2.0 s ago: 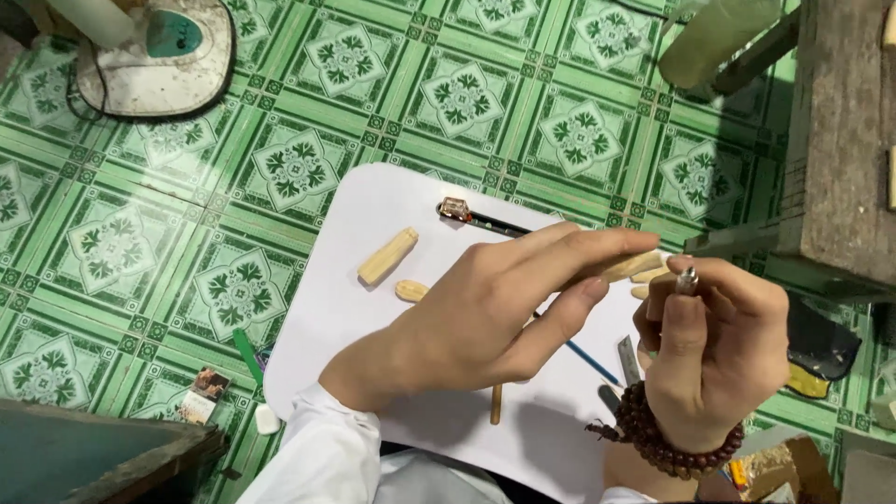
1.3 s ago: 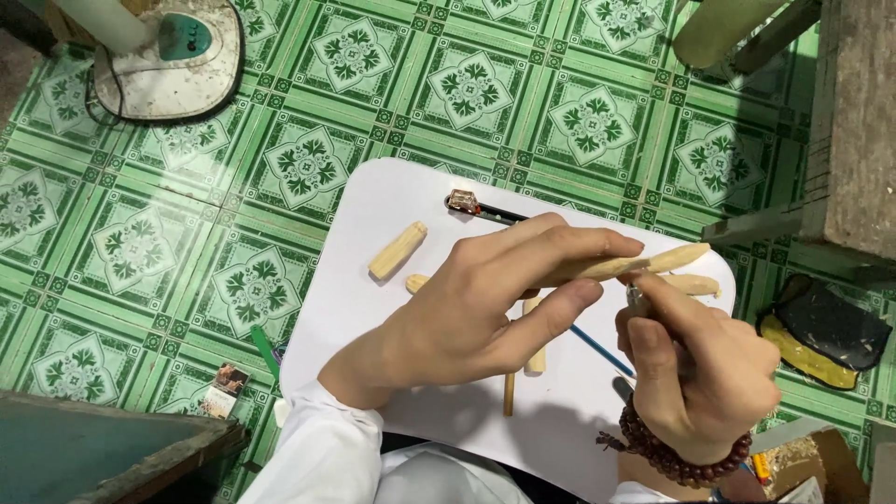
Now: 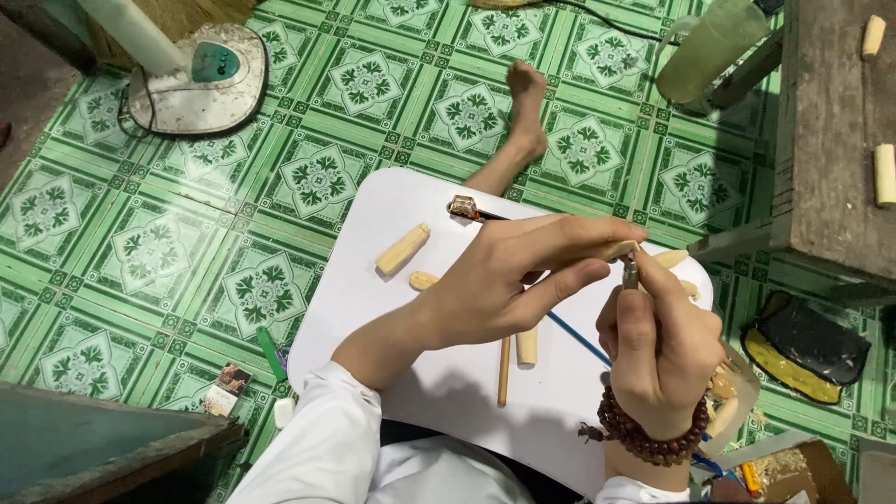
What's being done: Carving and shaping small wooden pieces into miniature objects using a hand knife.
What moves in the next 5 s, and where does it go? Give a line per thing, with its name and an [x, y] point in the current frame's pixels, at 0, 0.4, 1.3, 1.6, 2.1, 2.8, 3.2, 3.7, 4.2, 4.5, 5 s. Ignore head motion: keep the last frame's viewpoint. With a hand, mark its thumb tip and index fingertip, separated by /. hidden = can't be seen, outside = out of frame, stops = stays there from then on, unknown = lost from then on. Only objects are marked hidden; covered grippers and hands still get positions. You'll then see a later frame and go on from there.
slender pale wooden carving blank: [613, 252] [622, 247] [619, 246] [617, 242] [602, 250] [518, 305] [494, 311] [497, 318] stops
black pen-style craft knife: [630, 274] [649, 264] [658, 255] [652, 250] [629, 260] [549, 355] [540, 340] [557, 335] [562, 344] [532, 353] [531, 358]
left hand: [598, 273]/[634, 231] [606, 271]/[642, 225] [588, 265]/[652, 215] [589, 262]/[648, 211] [582, 269]/[630, 234] [505, 307]/[519, 310] [492, 307]/[501, 298] [491, 332]/[492, 311] [494, 337]/[490, 314] [494, 331]/[490, 307] [499, 332]/[497, 309]
right hand: [631, 289]/[623, 243] [648, 278]/[633, 239] [658, 271]/[649, 227] [652, 267]/[645, 224] [630, 277]/[614, 245] [535, 354]/[540, 348] [538, 344]/[543, 329] [537, 347]/[532, 324] [543, 346]/[541, 327] [520, 344]/[511, 339] [517, 346]/[511, 336]

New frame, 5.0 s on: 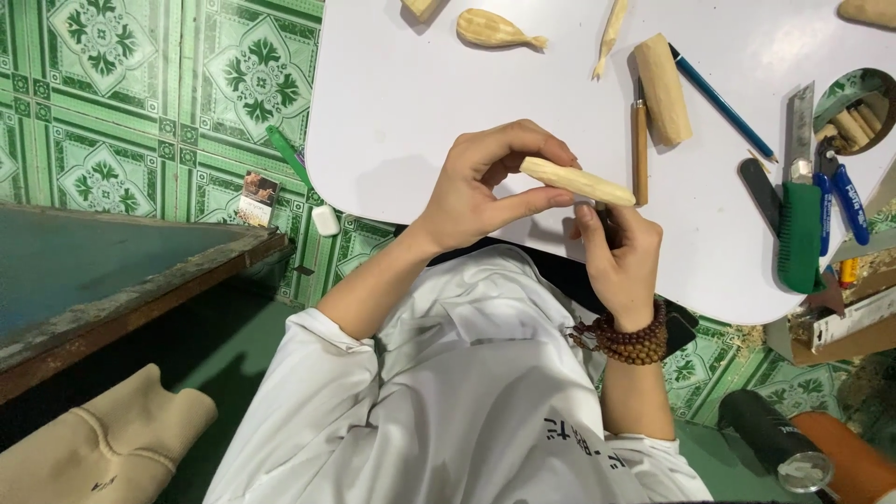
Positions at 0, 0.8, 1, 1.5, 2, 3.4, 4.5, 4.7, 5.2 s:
slender pale wooden carving blank: [577, 181] [580, 142] [568, 145] [565, 157] [567, 161] [551, 174] [551, 179] [551, 179] [544, 172]
black pen-style craft knife: [606, 220] [632, 187] [617, 195] [592, 222] [589, 224] [577, 211] [570, 215] [575, 221] [607, 252]
left hand: [570, 196]/[571, 158] [570, 157]/[567, 129] [561, 154]/[561, 131] [522, 158]/[531, 136] [529, 173]/[529, 164] [544, 170]/[555, 158] [555, 179]/[554, 164] stops
right hand: [587, 202]/[578, 187] [617, 199]/[632, 159] [612, 199]/[616, 160] [585, 213]/[580, 181] [585, 218]/[587, 193] [590, 221]/[578, 179] [579, 220]/[577, 175] [575, 227]/[579, 200] [598, 236]/[590, 213]

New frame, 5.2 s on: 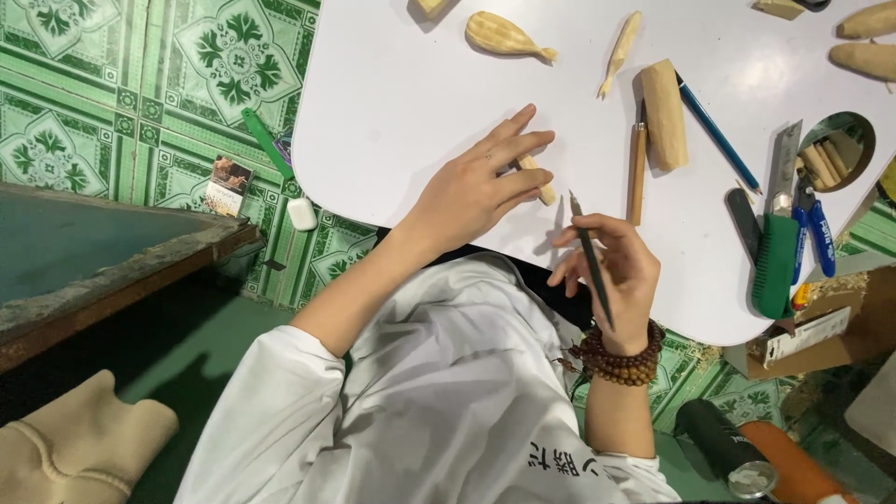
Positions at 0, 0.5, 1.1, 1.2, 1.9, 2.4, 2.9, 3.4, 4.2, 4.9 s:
slender pale wooden carving blank: [536, 179] [551, 193] [547, 188] [547, 188] [549, 187] [549, 183] [549, 186] stops
right hand: [585, 247]/[577, 223] [580, 231]/[569, 205] [578, 225]/[565, 199] [577, 225]/[564, 199] [582, 224]/[567, 199] [586, 222]/[566, 199] [582, 225]/[566, 199] [582, 223]/[567, 201] [580, 213]/[568, 198] [573, 224]/[563, 204]

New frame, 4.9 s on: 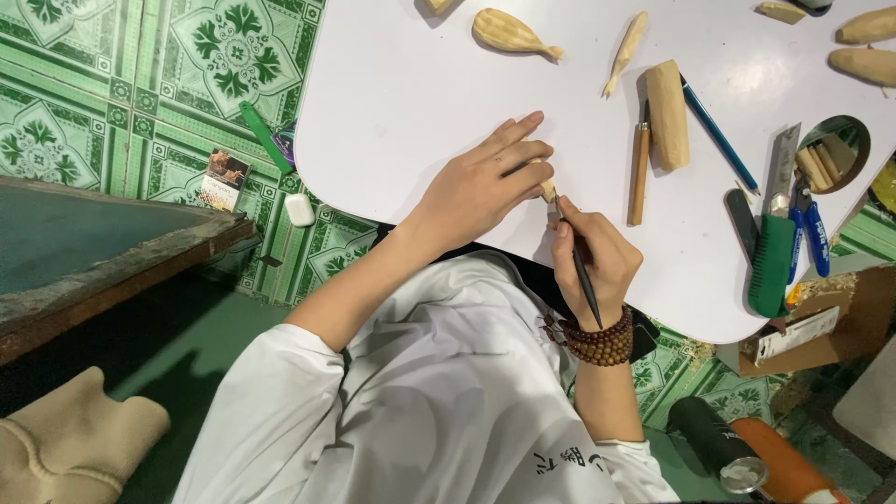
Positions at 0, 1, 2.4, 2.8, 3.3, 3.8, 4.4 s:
slender pale wooden carving blank: [546, 185] [543, 190] [547, 187] [577, 174] [624, 181] stops
black pen-style craft knife: [580, 265] [567, 271] [557, 279] [618, 214] [672, 215] stops
left hand: [550, 188]/[549, 168] [548, 188]/[545, 170] [547, 186]/[546, 168] [549, 179]/[551, 153] [552, 244]/[568, 231] [500, 256]/[497, 214] [510, 251]/[509, 207]
right hand: [566, 219]/[557, 199] [560, 230]/[561, 211] [554, 235]/[556, 218] [626, 208]/[608, 186] [577, 321]/[587, 309] [590, 328]/[594, 309] [582, 328]/[611, 292]

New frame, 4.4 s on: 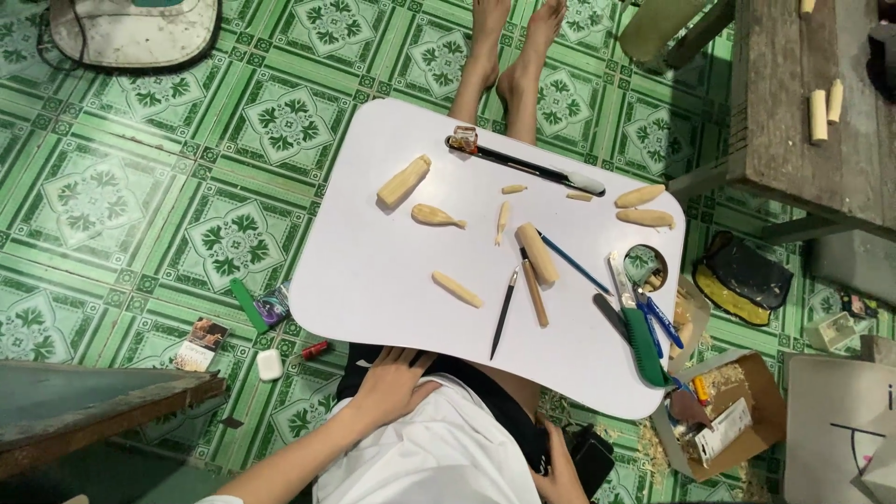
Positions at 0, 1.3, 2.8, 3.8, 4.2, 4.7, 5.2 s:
left hand: [437, 380]/[432, 347] [432, 378]/[426, 347] [410, 384]/[412, 357] [381, 357]/[382, 336] [402, 334]/[401, 316] [430, 318]/[425, 303] [434, 358]/[431, 352]
right hand: [519, 461]/[535, 421] [514, 459]/[521, 418] [515, 374]/[525, 361] [496, 413]/[500, 413] [496, 413]/[505, 392] [497, 367]/[517, 345] [530, 372]/[512, 387]

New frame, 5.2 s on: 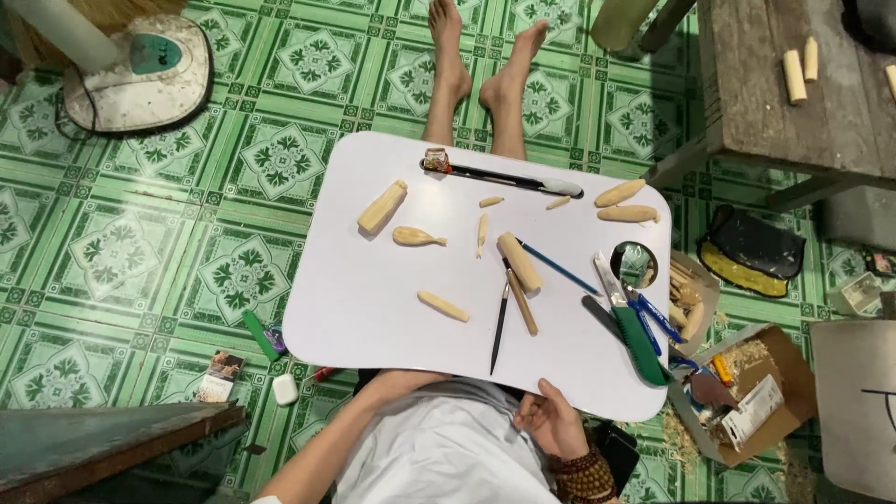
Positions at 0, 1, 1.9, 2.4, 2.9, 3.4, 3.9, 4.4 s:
slender pale wooden carving blank: [444, 305] [457, 332] [454, 281] [513, 238] [525, 233] [547, 258] hidden hidden
green-handled utility knife: [629, 319] [623, 322] [646, 304] [615, 254] [617, 246] [603, 272] [615, 265] [634, 250]
left hand: [445, 379]/[444, 374] [450, 331]/[455, 299] [454, 292]/[464, 278] [538, 259]/[553, 236] [545, 243]/[557, 224] [546, 256]/[568, 242] [540, 300]/[565, 297] [444, 490]/[398, 486]
right hand: [547, 381]/[530, 399] [617, 350]/[642, 327] [665, 320]/[647, 309] [638, 282]/[620, 240] [642, 263]/[611, 232] [601, 291]/[572, 257] [608, 280]/[580, 261] [632, 277]/[593, 253]

